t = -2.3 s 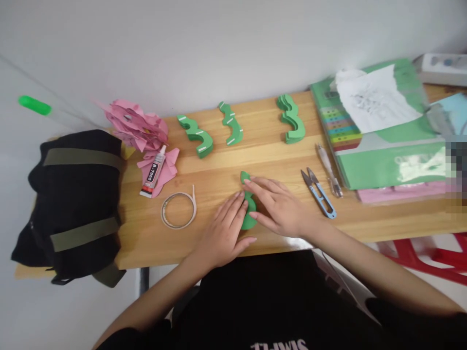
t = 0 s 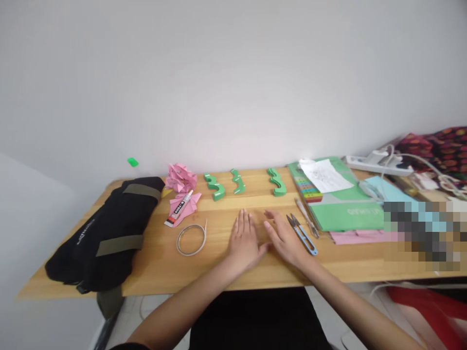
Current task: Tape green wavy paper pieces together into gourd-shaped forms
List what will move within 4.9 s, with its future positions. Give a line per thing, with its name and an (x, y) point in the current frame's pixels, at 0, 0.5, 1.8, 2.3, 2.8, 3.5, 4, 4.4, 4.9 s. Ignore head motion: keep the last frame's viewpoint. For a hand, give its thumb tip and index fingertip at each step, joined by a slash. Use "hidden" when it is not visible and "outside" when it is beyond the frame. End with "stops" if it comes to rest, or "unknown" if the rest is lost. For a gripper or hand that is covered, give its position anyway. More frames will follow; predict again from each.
green gourd-shaped folded paper: (248, 219) (247, 212) (239, 214) (250, 224) (248, 217) (244, 203) stops
green wavy paper with tape strips: (239, 181) hidden (266, 199) (275, 200) (256, 215) (255, 217) (257, 228) (267, 236) (274, 239)
left hand: (269, 242)/(249, 216) (264, 224)/(246, 207) (231, 230)/(231, 227) (251, 245)/(252, 237) (252, 197)/(251, 201) (259, 215)/(260, 210) (252, 220)/(258, 218) (264, 235)/(262, 233) (253, 249)/(256, 243)

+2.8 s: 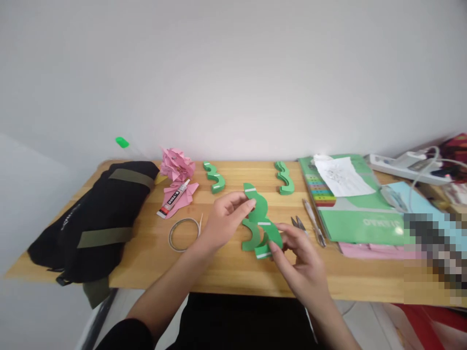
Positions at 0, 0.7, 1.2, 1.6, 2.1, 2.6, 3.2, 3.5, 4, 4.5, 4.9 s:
green gourd-shaped folded paper: (249, 218) (246, 207) (246, 207) (246, 207) (246, 207) (251, 217) (252, 204) (263, 167) (285, 123) (283, 130) (283, 124)
green wavy paper with tape strips: (259, 222) (257, 223) (258, 235) (269, 242) (276, 244) (279, 242) (260, 213) stops
left hand: (257, 201)/(255, 205) (263, 224)/(264, 216) (254, 227)/(261, 224) (266, 244)/(263, 237) (251, 253)/(255, 246) (247, 245)/(250, 239) (241, 230)/(240, 221) (245, 204)/(248, 194) (248, 169)/(255, 162) (252, 161)/(260, 166) (249, 166)/(261, 157)
right hand: (273, 243)/(273, 226) (272, 223)/(275, 206) (270, 224)/(272, 209) (277, 229)/(278, 218) (282, 231)/(283, 223) (284, 228)/(286, 221) (262, 200)/(265, 196) (271, 170)/(251, 191) (282, 145)/(265, 155) (274, 155)/(269, 163) (268, 159)/(264, 160)

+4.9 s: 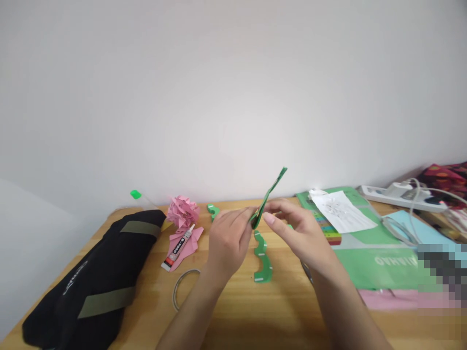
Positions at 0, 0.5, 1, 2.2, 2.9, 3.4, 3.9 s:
green gourd-shaped folded paper: (267, 198) (261, 199) (240, 297) (268, 290) stops
green wavy paper with tape strips: (262, 257) (262, 257) (262, 257) (245, 234) stops
roll of white tape: (187, 289) (187, 289) (187, 289) (187, 289) (195, 284) (197, 289) (214, 308)
left hand: (248, 219)/(258, 210) (249, 222)/(249, 212) (237, 282)/(236, 286) (258, 284)/(263, 278) (209, 295)/(206, 270) (205, 295)/(206, 280) (222, 311)/(226, 296)
right hand: (262, 215)/(260, 214) (262, 221)/(262, 227) (257, 288)/(260, 291) (254, 240)/(248, 234) (244, 277)/(239, 282) (214, 272)/(207, 271) (239, 294)/(239, 299)

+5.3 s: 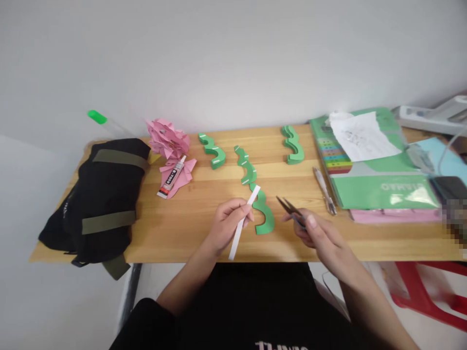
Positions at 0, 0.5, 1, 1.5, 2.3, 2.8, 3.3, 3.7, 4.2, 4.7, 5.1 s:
roll of white tape: (237, 236) (240, 235) (242, 240) (242, 242) (239, 230) (240, 229) (238, 227) (237, 220) (254, 217) stops
blue thread snips: (295, 214) (273, 213) (271, 213) (269, 212) (272, 228) (274, 229) (272, 230) (274, 227) (273, 214) stops
small white tape piece: hidden hidden hidden hidden (257, 214) (255, 214) (254, 215) (250, 205) (261, 194) stops
left hand: (252, 205)/(250, 223) (256, 206)/(254, 225) (260, 211)/(257, 231) (260, 213)/(258, 235) (257, 212)/(248, 212) (257, 216)/(247, 213) (254, 215)/(247, 211) (251, 207)/(240, 202) (261, 195)/(249, 193) (265, 196)/(254, 195) (263, 197)/(253, 195)
right hand: (303, 216)/(288, 224) (276, 211)/(274, 232) (275, 211)/(273, 233) (273, 212)/(274, 234) (274, 232)/(274, 230) (273, 232)/(276, 231) (273, 231)/(278, 233) (274, 229)/(280, 236) (279, 216)/(273, 234) (279, 211)/(275, 231) (278, 210)/(276, 231)

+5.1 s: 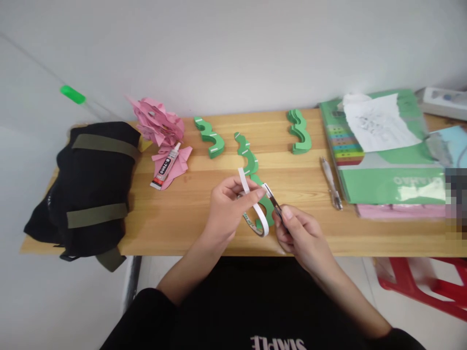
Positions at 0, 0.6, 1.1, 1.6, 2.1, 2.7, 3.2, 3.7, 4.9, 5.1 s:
roll of white tape: (255, 214) (251, 216) (248, 231) (241, 233) (244, 229) (242, 236) (233, 248) (231, 244) (236, 238) (237, 241)
blue thread snips: (277, 209) (274, 208) (283, 206) (279, 220) (278, 227) (282, 229) (298, 211) (289, 204) (275, 195) (274, 195)
small white tape piece: (267, 190) (264, 194) (275, 190) (266, 208) (265, 217) (269, 223) (266, 222) (266, 213) (260, 200) (260, 200)
left hand: (267, 191)/(255, 189) (265, 196)/(252, 193) (265, 208)/(248, 201) (258, 207)/(253, 204) (256, 218)/(264, 222) (253, 231)/(264, 239) (246, 220)/(245, 219) (245, 216)/(241, 216) (249, 213)/(248, 213) (253, 217)/(253, 217)
right hand: (283, 207)/(279, 228) (280, 210)/(284, 235) (289, 209)/(285, 230) (283, 228)/(290, 243) (283, 232)/(302, 248) (283, 232)/(306, 251) (283, 218)/(277, 214) (273, 211)/(276, 218) (265, 199)/(268, 205) (265, 198)/(267, 206)

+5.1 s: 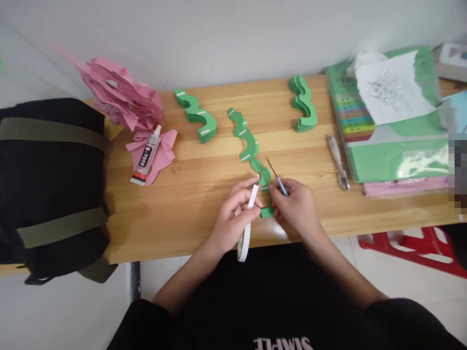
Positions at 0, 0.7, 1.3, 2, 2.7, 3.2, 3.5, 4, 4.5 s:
green gourd-shaped folded paper: (265, 185) (266, 187) (271, 193) (266, 185) (265, 186) (264, 185) (266, 186) (270, 192) (270, 192)
roll of white tape: (244, 238) (251, 246) (241, 276) (241, 280) (240, 279) (241, 279) (242, 280) (241, 286) (253, 295)
blue thread snips: (279, 181) (282, 179) (298, 193) (276, 207) (275, 205) (273, 205) (275, 203) (286, 204) (307, 212)
small white tape piece: (265, 189) (267, 189) (275, 200) (266, 217) (265, 217) (263, 216) hidden hidden hidden
left hand: (260, 209)/(260, 209) (261, 214)/(265, 213) (258, 237)/(258, 235) (257, 243)/(259, 239) (259, 239)/(259, 237) (258, 240)/(257, 238) (255, 238)/(258, 238) (267, 245)/(267, 237) (278, 242)/(270, 232)
right hand: (269, 185)/(271, 194) (270, 186)/(278, 183) (281, 201)/(283, 208) (270, 215)/(272, 220) (271, 213)/(271, 217) (270, 213)/(277, 221) (267, 213)/(283, 220) (275, 216)/(273, 217) (284, 224)/(290, 225)

